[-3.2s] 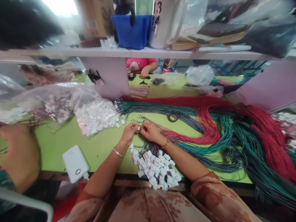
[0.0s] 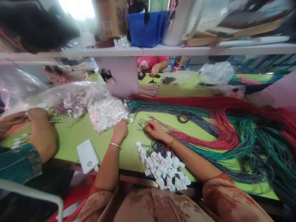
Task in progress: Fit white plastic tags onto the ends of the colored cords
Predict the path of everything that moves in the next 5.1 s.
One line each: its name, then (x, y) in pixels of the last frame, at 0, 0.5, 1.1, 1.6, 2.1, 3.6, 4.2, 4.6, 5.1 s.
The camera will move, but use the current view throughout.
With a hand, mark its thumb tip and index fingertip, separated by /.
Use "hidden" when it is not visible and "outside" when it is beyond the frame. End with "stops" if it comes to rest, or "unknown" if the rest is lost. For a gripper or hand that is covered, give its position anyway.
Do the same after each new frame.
white plastic tag: hidden (141, 123) (144, 123) (146, 125) (142, 127) (146, 125) (146, 125) (145, 125) (144, 124)
left hand: (126, 128)/(129, 128) (141, 121)/(142, 120) (146, 122)/(144, 122) (147, 124)/(146, 125) (144, 125)/(143, 127) (147, 124)/(147, 123) (148, 124)/(148, 123) (146, 123)/(147, 122) (144, 123)/(146, 121)
right hand: (146, 128)/(147, 130) (148, 123)/(149, 126) (147, 125)/(150, 128) (149, 124)/(150, 127) (153, 123)/(153, 124) (150, 125)/(152, 128) (149, 125)/(151, 129) (153, 114)/(155, 115) (150, 125)/(151, 127)

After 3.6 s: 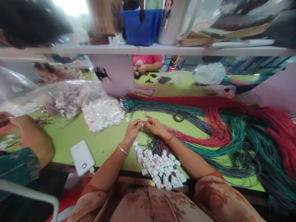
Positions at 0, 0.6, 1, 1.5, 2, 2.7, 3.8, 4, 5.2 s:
left hand: (143, 124)/(143, 122) (144, 123)/(144, 122) (143, 123)/(143, 122) (141, 122)/(142, 121) (144, 124)/(144, 122) (170, 157)/(176, 153) (140, 123)/(140, 122) (139, 122)/(140, 122) (142, 124)/(141, 127)
right hand: (146, 124)/(148, 127) (145, 125)/(148, 128) (150, 113)/(151, 114) (147, 124)/(148, 127) (145, 125)/(148, 128) (142, 130)/(143, 130) (145, 126)/(145, 127) (144, 126)/(145, 127) (148, 121)/(148, 121)

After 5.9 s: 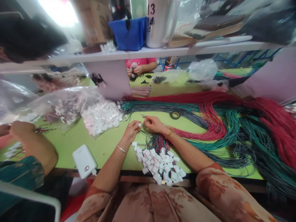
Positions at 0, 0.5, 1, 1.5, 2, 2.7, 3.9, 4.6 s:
left hand: (140, 123)/(140, 123) (140, 123)/(139, 123) (142, 124)/(141, 125) (142, 124)/(141, 125) (141, 123)/(140, 124) (142, 123)/(141, 123) (122, 119)/(115, 115) (126, 122)/(123, 115)
right hand: (146, 124)/(145, 124) (146, 127)/(145, 127) (145, 127)/(145, 128) (151, 115)/(151, 116) (143, 115)/(143, 117) (146, 124)/(147, 126) (143, 131)/(145, 131) (148, 126)/(148, 128)

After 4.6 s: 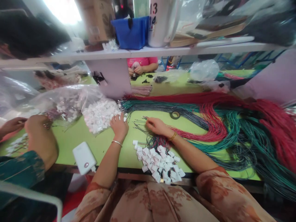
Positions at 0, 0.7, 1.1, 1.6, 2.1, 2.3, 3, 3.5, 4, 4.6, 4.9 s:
black tape roll: (175, 114) (174, 114) (165, 117) (158, 120) (165, 117) (168, 117) stops
left hand: (126, 120)/(123, 113) (146, 126)/(146, 126) (137, 128)/(141, 127) (141, 126)/(143, 126) (122, 126)/(123, 126) (122, 131)/(125, 128) (128, 124)/(129, 123) (135, 118)/(134, 118) (137, 119)/(135, 120) (136, 122)/(133, 123) (136, 121)/(134, 122)
right hand: (148, 124)/(148, 126) (174, 118)/(175, 117) (170, 115)/(169, 121) (160, 121)/(161, 125) (163, 117)/(166, 117) (146, 125)/(146, 124) (137, 121)/(136, 122) (141, 120)/(142, 123) stops

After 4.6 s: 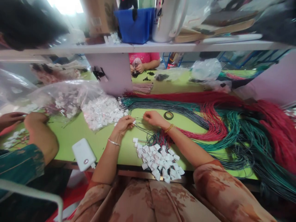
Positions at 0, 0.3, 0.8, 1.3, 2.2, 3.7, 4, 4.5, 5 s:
white plastic tag: (134, 122) (135, 122) (139, 119) (142, 120) (141, 122) (144, 118) (144, 117) (144, 118) hidden
left hand: (137, 120)/(134, 121) (136, 119)/(134, 120) (139, 118)/(138, 117) (143, 118)/(141, 119) (142, 119)/(141, 120) (145, 116)/(144, 116) (144, 115)/(144, 115) (146, 117)/(145, 117) (150, 122)/(144, 122)
right hand: (143, 119)/(143, 121) (142, 120)/(142, 121) (145, 121)/(146, 123) (144, 121)/(146, 124) (153, 115)/(154, 116) (150, 113)/(150, 115) (150, 117)/(152, 121) (148, 119)/(149, 122) (168, 117)/(170, 117)

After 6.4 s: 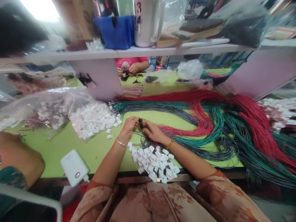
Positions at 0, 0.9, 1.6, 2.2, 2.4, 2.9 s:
black tape roll: (141, 123) (140, 116) (143, 132) (143, 139) (160, 107) (163, 115)
left hand: (140, 119)/(138, 122) (139, 121)/(138, 119) (141, 124)/(140, 128) (140, 118)/(140, 123) (141, 120)/(143, 119) (166, 157)/(164, 156)
right hand: (144, 130)/(142, 129) (141, 117)/(146, 113) (141, 127)/(145, 133) (145, 144)/(138, 143) (159, 109)/(160, 106) (137, 130)/(137, 130)

